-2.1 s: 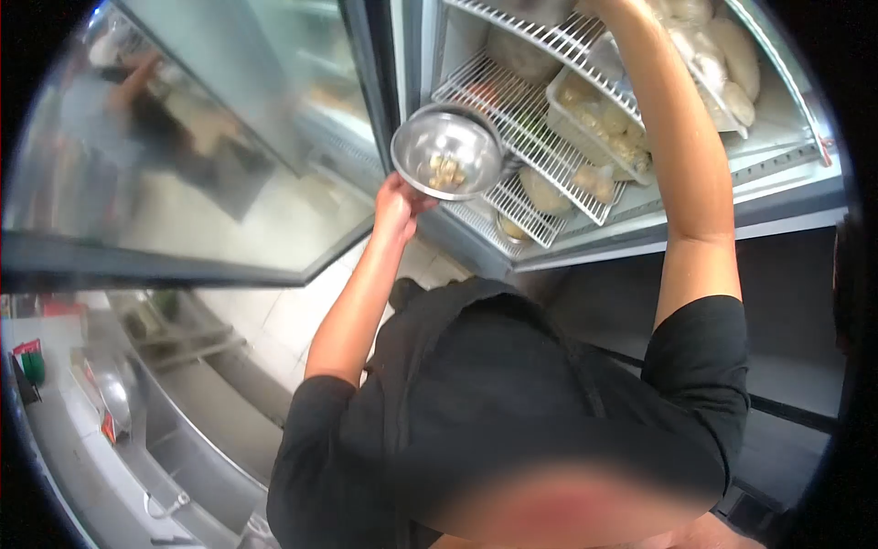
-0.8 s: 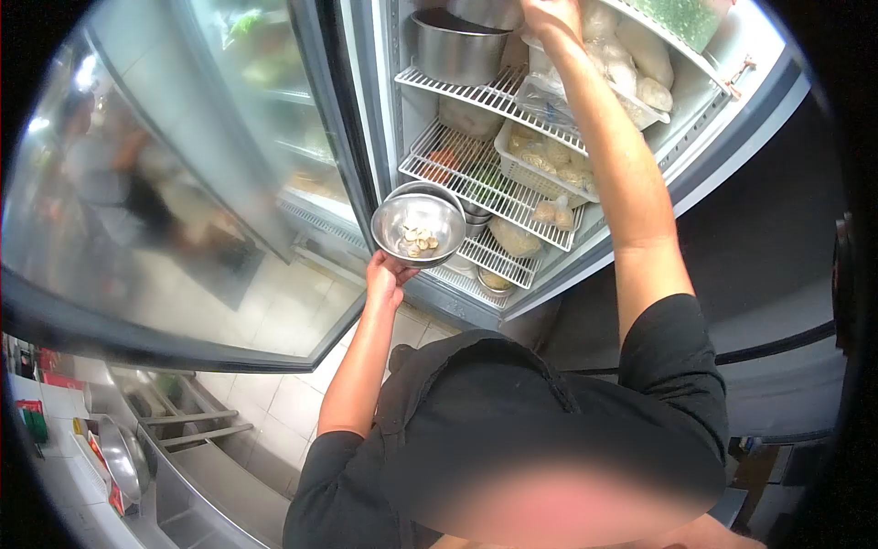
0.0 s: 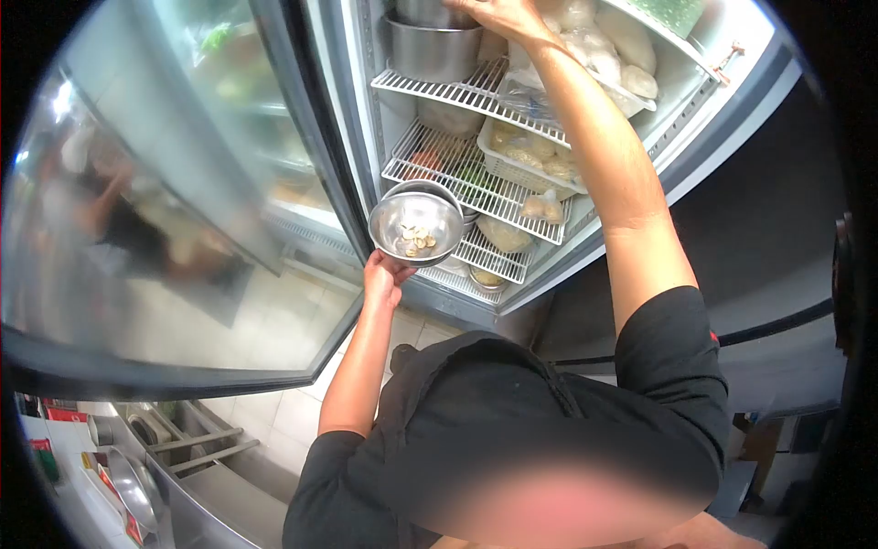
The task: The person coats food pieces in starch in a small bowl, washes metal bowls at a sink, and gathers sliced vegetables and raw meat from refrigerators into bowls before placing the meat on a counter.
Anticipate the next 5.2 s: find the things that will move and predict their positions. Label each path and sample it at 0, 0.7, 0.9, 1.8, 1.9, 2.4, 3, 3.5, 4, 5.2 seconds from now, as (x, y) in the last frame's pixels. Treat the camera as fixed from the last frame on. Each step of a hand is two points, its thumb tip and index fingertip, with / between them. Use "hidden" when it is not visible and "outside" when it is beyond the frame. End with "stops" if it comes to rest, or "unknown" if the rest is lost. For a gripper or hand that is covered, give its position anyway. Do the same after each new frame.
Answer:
stacked pair of steel bowls: (416, 225) (404, 238) (399, 241) (383, 234) (388, 231) (388, 238) (398, 223) (396, 230) (399, 228) (398, 214)
small steel pot: (435, 11) outside outside hidden hidden hidden hidden hidden hidden hidden
left hand: (395, 250)/(395, 246) (385, 265)/(385, 261) (381, 269)/(381, 264) (366, 262)/(365, 254) (370, 259)/(370, 252) (371, 265)/(370, 258) (378, 252)/(381, 246) (377, 260)/(377, 252) (381, 254)/(382, 239) (380, 245)/(380, 234)
right hand: outside outside (464, 0)/outside (442, 12)/(450, 2) (429, 24)/(433, 16) (430, 15)/(427, 10) outside (390, 192)/(386, 184) (434, 13)/(449, 13) (402, 146)/(394, 141)

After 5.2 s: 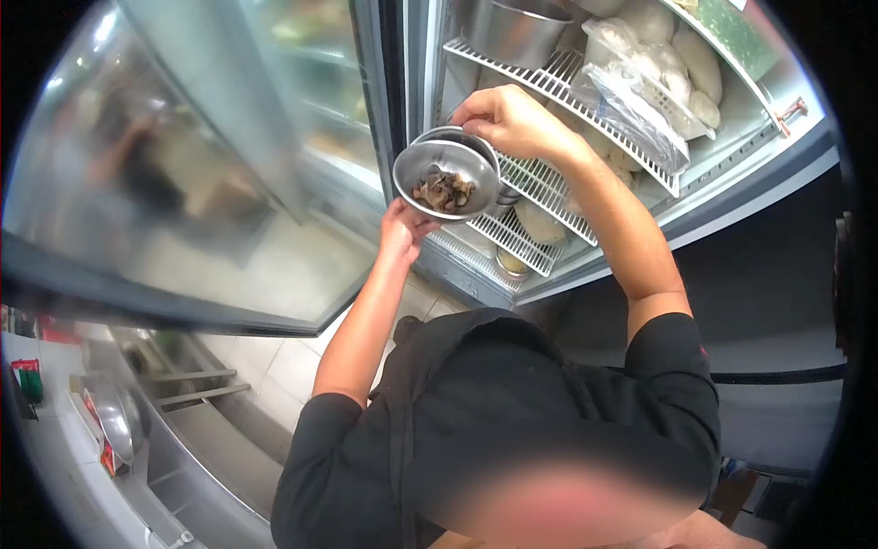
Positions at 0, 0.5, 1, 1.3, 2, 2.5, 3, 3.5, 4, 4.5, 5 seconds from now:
stacked pair of steel bowls: (446, 177) (451, 179) (456, 181) (458, 183) (439, 204) (427, 220) (428, 231) (431, 229) (434, 225) stops
handful of dark mushroom slices: (444, 189) (449, 193) (454, 196) (456, 198) (437, 219) (427, 230) (428, 238) (430, 236) stops

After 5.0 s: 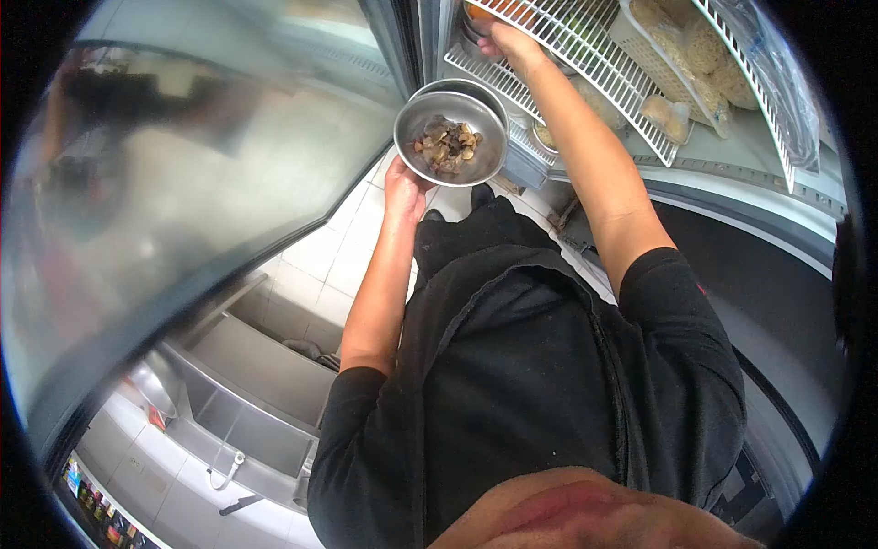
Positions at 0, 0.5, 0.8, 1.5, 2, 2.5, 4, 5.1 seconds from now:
handful of dark mushroom slices: (447, 144) (442, 139) (450, 122) (452, 136) (452, 136) (453, 135) (451, 136) (462, 141)
flower-shaped carrot slices: hidden (486, 68) (436, 135) (442, 151) (442, 149) (443, 150) (441, 150) (438, 158)
handful of carrot slices: hidden hidden hidden hidden hidden hidden (514, 66) (441, 144)
stacked steel containers with snow peas: (568, 41) (568, 41) (568, 41) (568, 41) (568, 41) (568, 41) (568, 41) (558, 68)
stacked steel containers with carrots: (484, 25) (484, 25) (484, 25) (484, 25) (497, 32) (499, 35) (443, 40) (443, 40)
left hand: (423, 156)/(421, 140) (418, 148)/(419, 135) (414, 137)/(416, 126) (423, 152)/(424, 141) stops
right hand: (489, 26)/(481, 16) (490, 63)/(483, 60) (489, 67)/(500, 54) (515, 19)/(519, 16) (518, 34)/(520, 36) (523, 28)/(519, 31) (506, 69)/(503, 70) (569, 90)/(576, 83)

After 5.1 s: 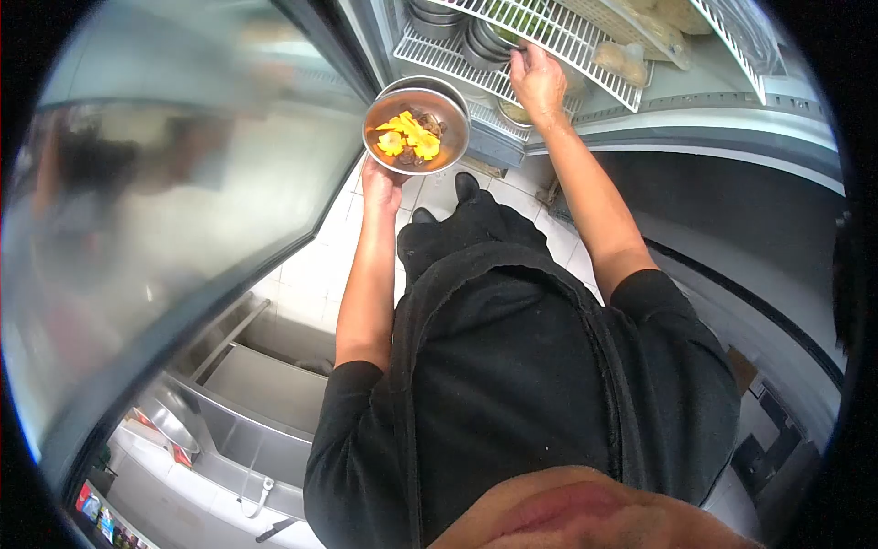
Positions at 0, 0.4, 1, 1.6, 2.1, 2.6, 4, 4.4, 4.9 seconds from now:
handful of snow peas: hidden hidden hidden (476, 47) (414, 134) (431, 132) (434, 128) stops
stacked steel containers with snow peas: (499, 34) (455, 51) (456, 50) (456, 50) (456, 50) (456, 50) (471, 42) (487, 44) (478, 33)
right hand: (516, 53)/(522, 45) (482, 83)/(482, 62) (465, 76)/(465, 55) (488, 62)/(487, 54) (440, 128)/(435, 118) (486, 76)/(503, 54) (504, 44)/(498, 56) (526, 38)/(527, 32) (525, 58)/(515, 62)

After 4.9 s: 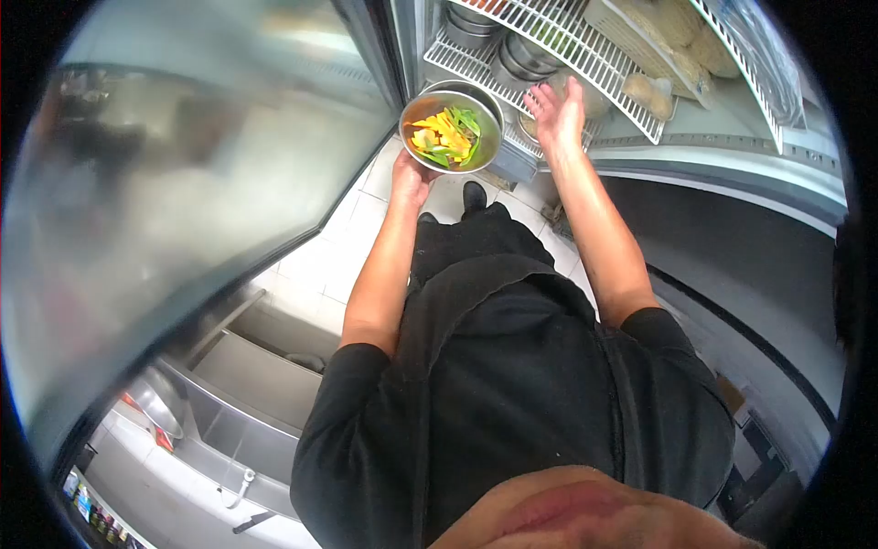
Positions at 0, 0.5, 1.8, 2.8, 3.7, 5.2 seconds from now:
stacked pair of steel bowls: (450, 129) (445, 140) (439, 171) (448, 156) (447, 152) (452, 134)
flower-shaped carrot slices: (438, 144) (437, 152) (430, 179) (437, 161) (437, 158) (442, 139)
handful of carrot slices: (442, 129) (439, 139) (432, 169) (440, 153) (440, 149) (445, 131)
handful of snow peas: (462, 130) (457, 137) (445, 166) (454, 150) (454, 147) (458, 129)
stacked steel containers with carrots: (473, 19) (498, 19) hidden hidden hidden hidden
steel container of pale vegetable slices: (532, 120) (532, 120) (532, 120) (531, 109) (522, 110) (509, 106)
left hand: (423, 143)/(429, 135) (424, 151)/(425, 144) (418, 179)/(421, 174) (427, 165)/(428, 158) (427, 159)/(428, 153) (433, 142)/(435, 136)
right hand: (563, 78)/(552, 80) (487, 33)/(511, 11) (510, 77)/(510, 73) (509, 95)/(516, 79) (548, 81)/(540, 72) (521, 74)/(507, 67)

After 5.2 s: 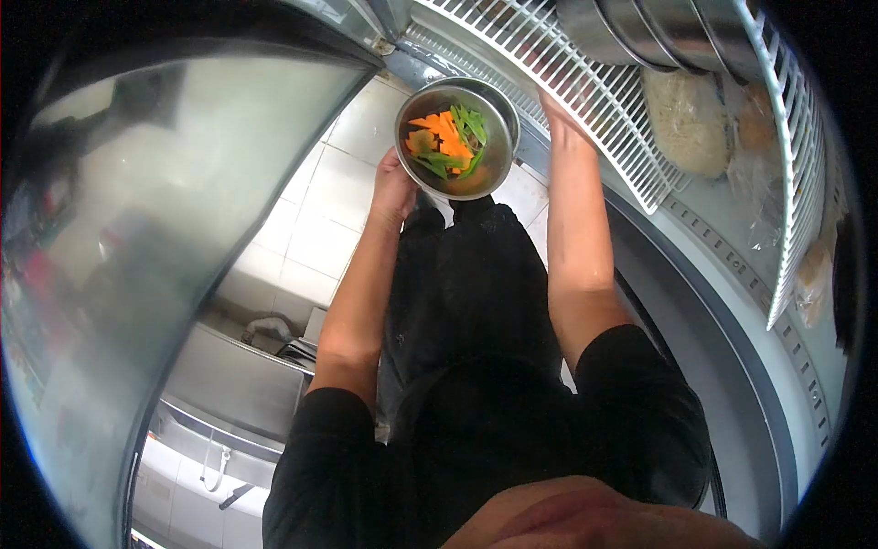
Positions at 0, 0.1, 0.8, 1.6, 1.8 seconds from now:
steel container of pale vegetable slices: (562, 103) (564, 105) (588, 138) (580, 124) (590, 132)
right hand: (601, 62)/(577, 39) (604, 67)/(579, 44) (651, 106)/(632, 81) (607, 86)/(595, 70) (632, 115)/(611, 93)

